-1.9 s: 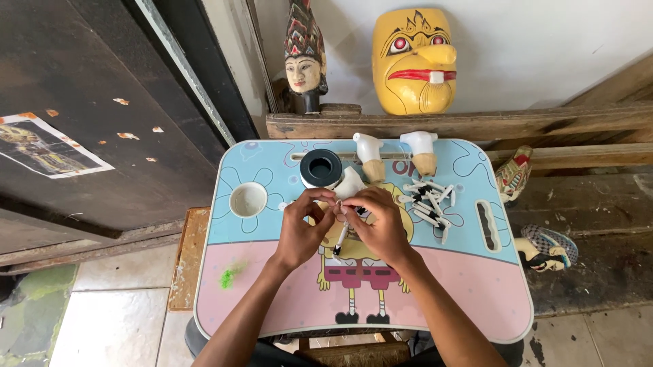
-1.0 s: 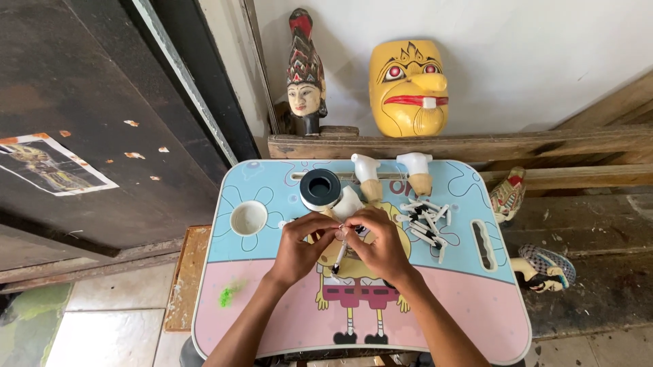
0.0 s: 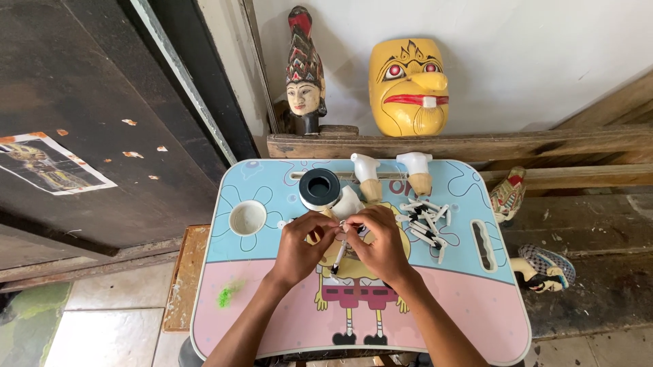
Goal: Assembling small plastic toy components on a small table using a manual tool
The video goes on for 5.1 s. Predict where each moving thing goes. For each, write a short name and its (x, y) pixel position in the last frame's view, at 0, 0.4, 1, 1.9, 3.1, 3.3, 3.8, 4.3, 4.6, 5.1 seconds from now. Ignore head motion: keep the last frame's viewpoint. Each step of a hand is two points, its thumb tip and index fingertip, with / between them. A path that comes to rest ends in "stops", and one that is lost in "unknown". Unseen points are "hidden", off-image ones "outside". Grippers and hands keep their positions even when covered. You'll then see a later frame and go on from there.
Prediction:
left hand: (337, 230)/(337, 224) (335, 231)/(339, 229) (335, 231)/(339, 230) (334, 229)/(338, 227) (338, 231)/(336, 210) (343, 238)/(338, 211) (340, 240)/(339, 215) (334, 234)/(344, 229) (335, 234)/(342, 227) (336, 230)/(337, 226)
right hand: (348, 226)/(346, 225) (346, 227)/(346, 226) (342, 230)/(343, 229) (346, 226)/(340, 222) (346, 226)/(343, 223) (344, 227)/(339, 227) (343, 226)/(338, 225) (354, 218)/(349, 217) (356, 215)/(350, 215) (350, 220)/(337, 216)

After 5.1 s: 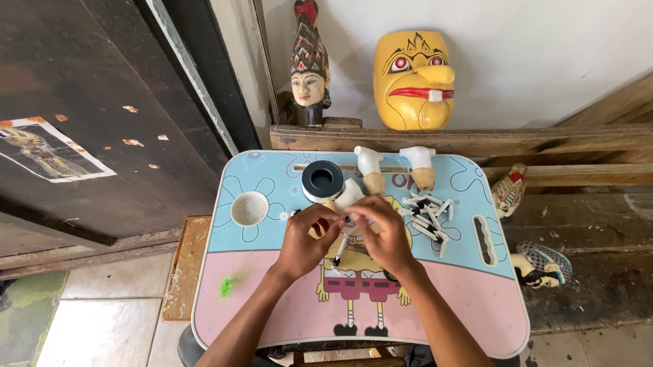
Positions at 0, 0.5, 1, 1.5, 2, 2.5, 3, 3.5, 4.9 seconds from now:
white jointed puppet arm with black bands: (342, 247) (344, 243) (343, 244) (341, 248) (332, 254) (333, 259) (337, 254) stops
white puppet torso with wooden base: (347, 196) (347, 196) (347, 196) (345, 200) (329, 212) (330, 216) (332, 220) (328, 220) (325, 229)
left hand: (341, 224)/(342, 220) (323, 211)/(323, 212) (318, 208)/(320, 207) (340, 219)/(339, 211) (334, 215)/(325, 193) (346, 229)/(333, 190) (347, 228)/(338, 201) (345, 222)/(342, 204) (344, 223)/(342, 220)
right hand: (355, 214)/(343, 210) (370, 209)/(363, 191) (365, 213)/(368, 204) (358, 211)/(360, 200) (348, 214)/(347, 200) (350, 217)/(346, 197) (352, 217)/(358, 199) (348, 220)/(344, 214) (371, 216)/(364, 212)

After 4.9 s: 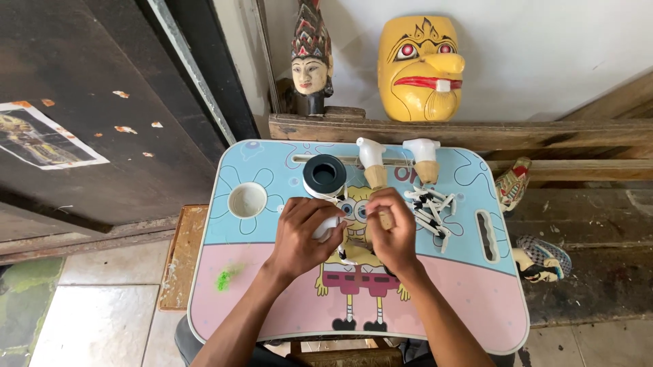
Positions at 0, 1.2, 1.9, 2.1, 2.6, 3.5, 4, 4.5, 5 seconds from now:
white jointed puppet arm with black bands: (342, 250) (343, 251) (344, 250) (347, 250) (346, 253) (347, 259) (342, 261) (340, 263) (346, 256)
white puppet torso with wooden base: (325, 226) (324, 229) (320, 230) (320, 231) (316, 229) (322, 239) (320, 246) stops
right hand: (373, 211)/(366, 208) (353, 213)/(347, 215) (390, 202)/(381, 203) (391, 199)/(384, 200) (384, 199)/(380, 182) (349, 214)/(344, 212) (353, 213)/(349, 211) (358, 210)/(355, 211) (359, 209)/(357, 211)

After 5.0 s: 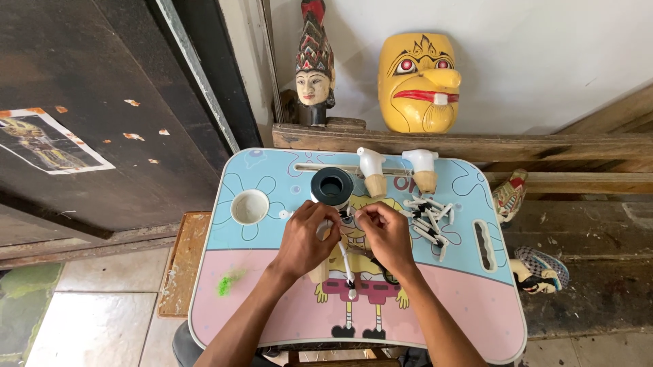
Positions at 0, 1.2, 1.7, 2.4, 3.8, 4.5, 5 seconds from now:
right hand: (360, 216)/(357, 218) (346, 231)/(341, 230) (347, 229)/(343, 223) (346, 225)/(346, 222) (343, 224)/(340, 219) stops

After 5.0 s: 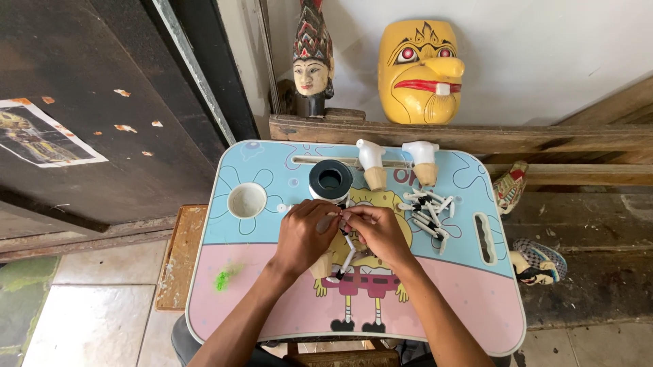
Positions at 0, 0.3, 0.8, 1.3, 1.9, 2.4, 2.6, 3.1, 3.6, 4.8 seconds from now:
right hand: (347, 220)/(339, 216) (348, 217)/(340, 215) (368, 202)/(362, 186) (344, 218)/(336, 211) (347, 210)/(343, 209) (350, 209)/(346, 210) (350, 209)/(347, 209) (350, 210)/(347, 209) (349, 210)/(344, 209) (351, 215)/(343, 216)

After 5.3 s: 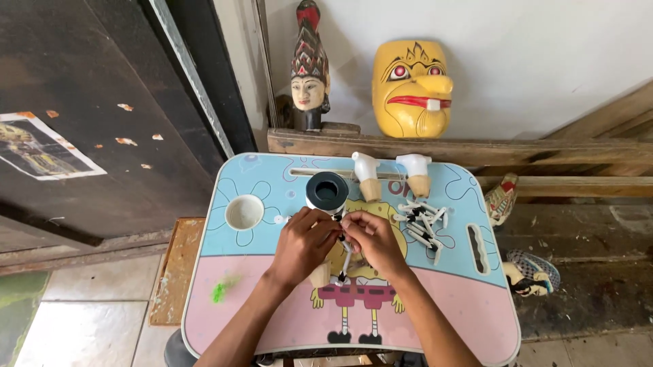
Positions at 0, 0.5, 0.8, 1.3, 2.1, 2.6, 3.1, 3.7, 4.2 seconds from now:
white puppet torso with wooden base: (319, 269) (320, 266) (323, 260) (323, 260) (324, 258) (326, 253) (328, 253) (327, 256) (329, 250)
left hand: (337, 228)/(338, 229) (331, 218)/(331, 231) (340, 219)/(332, 222) (334, 223)/(333, 221) (333, 221)/(333, 218) (335, 217)/(335, 216) (341, 214)/(342, 213) (341, 215)/(344, 215) (340, 225)/(345, 209)

